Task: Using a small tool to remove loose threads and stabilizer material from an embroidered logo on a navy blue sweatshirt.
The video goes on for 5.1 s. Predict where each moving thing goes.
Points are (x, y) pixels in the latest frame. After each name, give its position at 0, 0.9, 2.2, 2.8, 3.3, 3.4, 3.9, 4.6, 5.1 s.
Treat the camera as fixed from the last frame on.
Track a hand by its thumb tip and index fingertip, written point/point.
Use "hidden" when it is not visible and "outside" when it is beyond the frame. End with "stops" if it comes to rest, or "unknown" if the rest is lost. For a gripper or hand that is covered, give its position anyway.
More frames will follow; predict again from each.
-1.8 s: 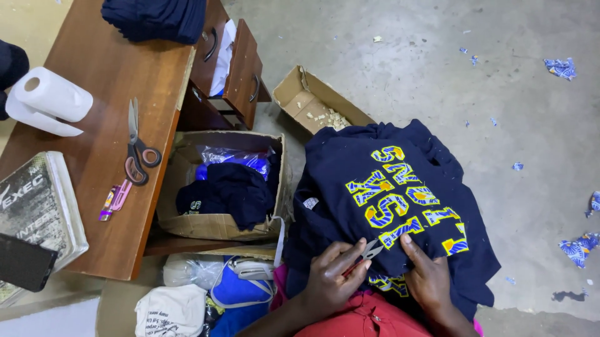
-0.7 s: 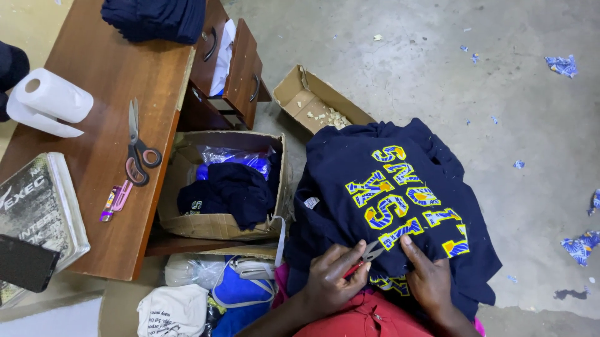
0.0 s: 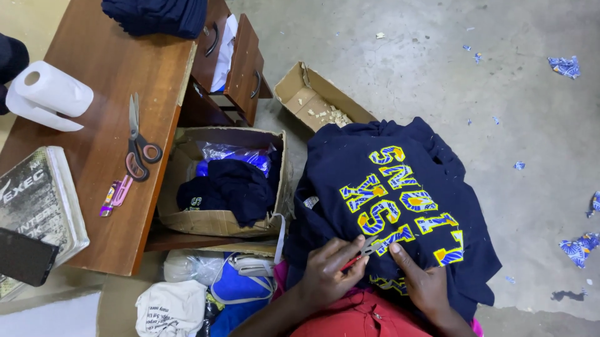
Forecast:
red-handled thread snips: (365, 251) (372, 251) (363, 253) (356, 247) (354, 247) (355, 241) (379, 248) (382, 249) (391, 250)
left hand: (366, 257)/(362, 238) (371, 257)/(369, 242) (363, 258)/(360, 244) (358, 251)/(354, 234) (357, 249)/(354, 234) (354, 245)/(353, 232) (380, 254)/(379, 236) (382, 255)/(380, 239) (386, 256)/(387, 242)
right hand: (401, 260)/(393, 245) (409, 260)/(395, 246) (406, 266)/(398, 250) (395, 268)/(387, 231) (387, 269)/(386, 240) (385, 269)/(385, 240) (409, 252)/(407, 223) (400, 256)/(408, 231) (393, 260)/(396, 242)

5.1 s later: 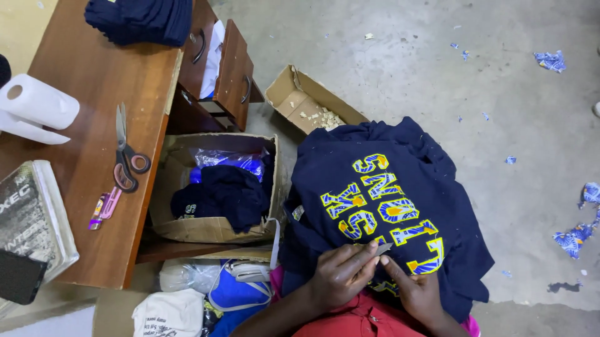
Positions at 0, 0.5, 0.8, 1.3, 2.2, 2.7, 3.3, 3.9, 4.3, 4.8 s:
red-handled thread snips: (379, 250) (371, 254) (364, 276) (356, 181) (358, 202) (359, 216) (370, 218) (372, 215) (374, 220) (375, 222)
navy sweatshirt with embroidered logo: (382, 208) (376, 205) (371, 202) (372, 203) (377, 213) (374, 212) (376, 211) stops
left hand: (375, 256)/(374, 243) (373, 259)/(369, 240) (387, 306)/(398, 268) (363, 193)/(372, 185) (351, 193)/(359, 176) (357, 225)/(355, 201) (362, 229)/(364, 210) (365, 227)/(369, 208) (368, 231)/(371, 211) (365, 230)/(372, 212)
right hand: (383, 260)/(385, 241) (377, 266)/(374, 244) (367, 259)/(368, 232) (367, 264)/(356, 249) (394, 261)/(387, 252) (404, 247)/(383, 243) (410, 245)/(383, 241) (412, 252)/(384, 246) (410, 247)/(383, 241) (411, 248)/(385, 241)

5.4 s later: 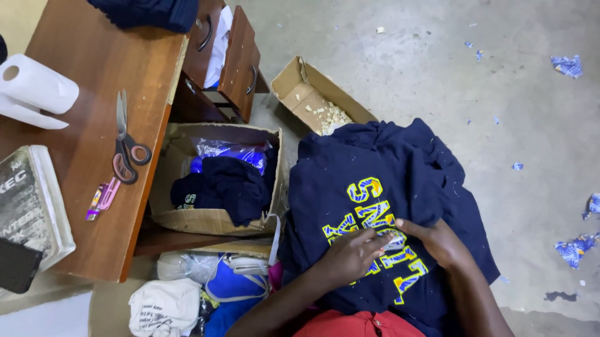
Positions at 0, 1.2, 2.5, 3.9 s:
red-handled thread snips: (391, 241) (383, 223) hidden (350, 205)
navy sweatshirt with embroidered logo: (382, 215) (383, 219) (363, 204) (374, 207)
left hand: (382, 254)/(393, 237) (375, 225)/(381, 212) (334, 193)/(341, 173) (356, 206)/(354, 182)
right hand: (399, 223)/(395, 208) (408, 223)/(401, 218) (403, 207)/(398, 210) (397, 214)/(393, 199)

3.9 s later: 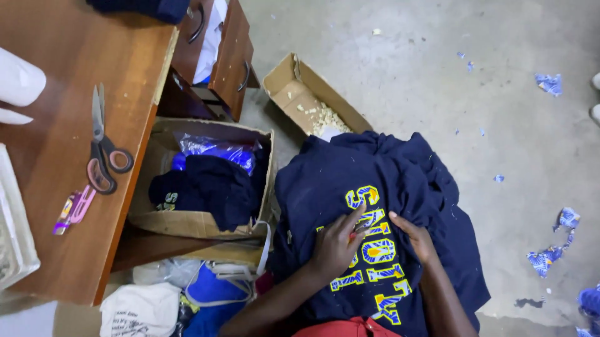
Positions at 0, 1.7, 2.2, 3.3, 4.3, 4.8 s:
red-handled thread snips: (356, 231) hidden hidden hidden (253, 226) (260, 241)
navy sweatshirt with embroidered logo: (373, 227) (354, 217) (354, 217) hidden hidden hidden
navy sweatshirt with embroidered logo: (221, 189) (194, 194) (275, 199) (357, 217) (350, 235) (365, 238)
left hand: (362, 232)/(361, 207) (209, 202)/(210, 199) (378, 288)/(395, 268) outside/(376, 324) (263, 222)/(261, 198) (286, 239)/(281, 207)

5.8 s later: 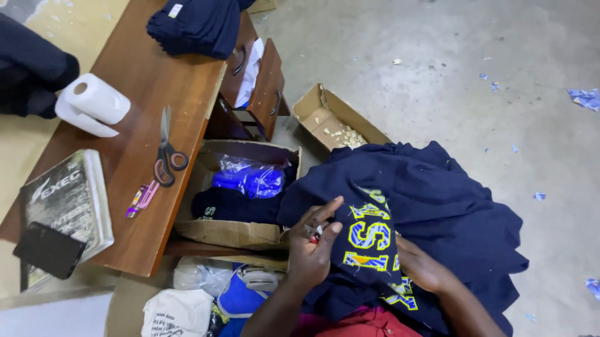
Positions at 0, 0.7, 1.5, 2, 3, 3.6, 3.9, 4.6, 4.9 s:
red-handled thread snips: (315, 233) (289, 244) (348, 257) (376, 264) (396, 243) (396, 243) (400, 239) (395, 240) (384, 239)
navy sweatshirt with embroidered logo: (384, 229) (394, 237) (385, 220) (386, 218) (390, 217) stops
left hand: (338, 223)/(339, 200) (322, 237)/(323, 220) (356, 269)/(374, 272) (380, 267)/(393, 251) (392, 250)/(393, 229) (391, 252)/(392, 231) (393, 251)/(394, 231) (388, 250)/(391, 233) (381, 247)/(380, 229)
right hand: (384, 243)/(365, 234) (447, 253)/(470, 251) (394, 249)/(388, 237) (415, 228)/(417, 223) (414, 235)/(401, 232) (417, 235)/(400, 230) (417, 235)/(417, 258) (417, 236)/(409, 250) (418, 239)/(407, 243)

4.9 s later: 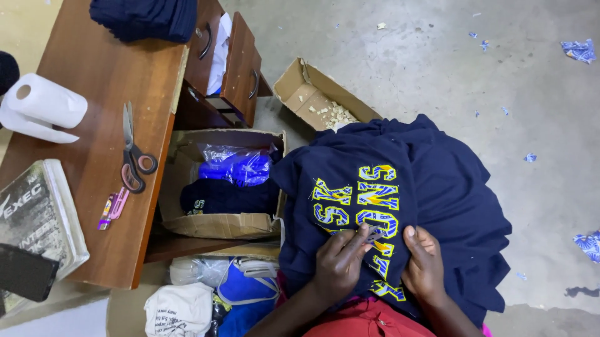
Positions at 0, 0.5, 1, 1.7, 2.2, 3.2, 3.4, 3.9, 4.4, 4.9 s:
red-handled thread snips: (370, 236) (374, 234) (379, 234) (355, 219) (350, 219) (365, 228) (362, 227) (361, 230) (363, 230) (359, 224)
left hand: (367, 244)/(365, 226) (365, 241)/(369, 225) (364, 240)/(376, 227) (350, 225)/(348, 213) (344, 226)/(344, 211) (358, 235)/(355, 221) (358, 235)/(352, 220) (356, 235)/(352, 223) (359, 237)/(354, 224) (353, 231)/(349, 219)
right hand: (407, 229)/(396, 233) (406, 232)/(394, 233) (408, 233)/(395, 234) (410, 223)/(399, 222) (385, 234)/(372, 221) (397, 254)/(384, 232) (396, 258)/(379, 236) (401, 255)/(388, 229) (397, 260)/(383, 232) (411, 247)/(396, 224)

